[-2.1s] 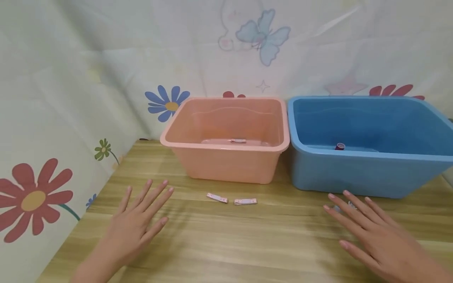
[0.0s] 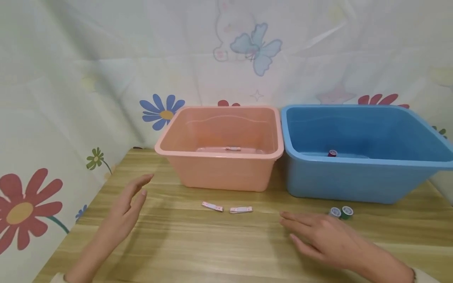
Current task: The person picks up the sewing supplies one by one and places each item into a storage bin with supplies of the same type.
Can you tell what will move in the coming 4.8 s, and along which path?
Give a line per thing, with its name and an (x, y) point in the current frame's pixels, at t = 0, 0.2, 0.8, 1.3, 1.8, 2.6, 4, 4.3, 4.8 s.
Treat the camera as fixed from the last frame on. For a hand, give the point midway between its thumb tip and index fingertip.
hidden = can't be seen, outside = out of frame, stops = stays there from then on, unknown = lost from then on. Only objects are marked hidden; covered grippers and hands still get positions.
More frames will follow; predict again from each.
folded white and pink measuring tape: (241, 210) (241, 210) (241, 210) (241, 210) (241, 210) (240, 209) (253, 212) (254, 213) (254, 208)
left hand: (149, 181) (146, 174) (152, 138) (161, 140) stops
right hand: (277, 225) (277, 224) (271, 219) (257, 219) (249, 212) (233, 209) (242, 212) (244, 213) (245, 209)

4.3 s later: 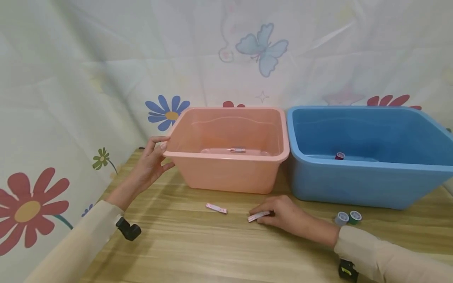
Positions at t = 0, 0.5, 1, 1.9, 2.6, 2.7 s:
folded white and pink measuring tape: (259, 215) (259, 211) (263, 200) (265, 154) (261, 110) (260, 108)
left hand: (164, 142) (164, 142) (167, 136) stops
right hand: (248, 215) (249, 211) (255, 202) (257, 158) (253, 115) (252, 114)

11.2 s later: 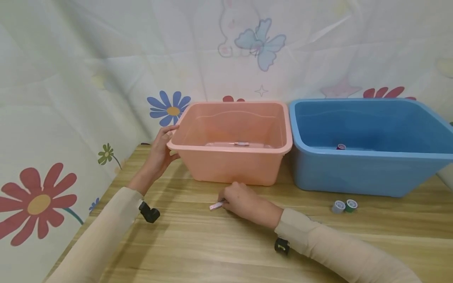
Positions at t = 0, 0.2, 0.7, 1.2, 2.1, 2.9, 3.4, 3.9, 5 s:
folded white and pink measuring tape: (217, 205) (217, 205) (225, 191) (231, 188) (231, 191) (232, 179) (234, 179) (247, 179) (257, 167)
right hand: (216, 202) (216, 201) (218, 192) (222, 193) (223, 191) (224, 181) (225, 180) (237, 178) (246, 169)

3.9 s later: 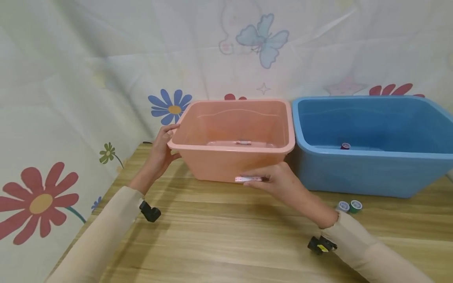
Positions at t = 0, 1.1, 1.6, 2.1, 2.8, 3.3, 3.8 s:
folded white and pink measuring tape: (248, 179) (259, 167) (252, 148) (248, 133) (253, 136) (252, 125) (245, 123)
right hand: (239, 178) (248, 169) (242, 152) (240, 138) (246, 139) (244, 131) (238, 128)

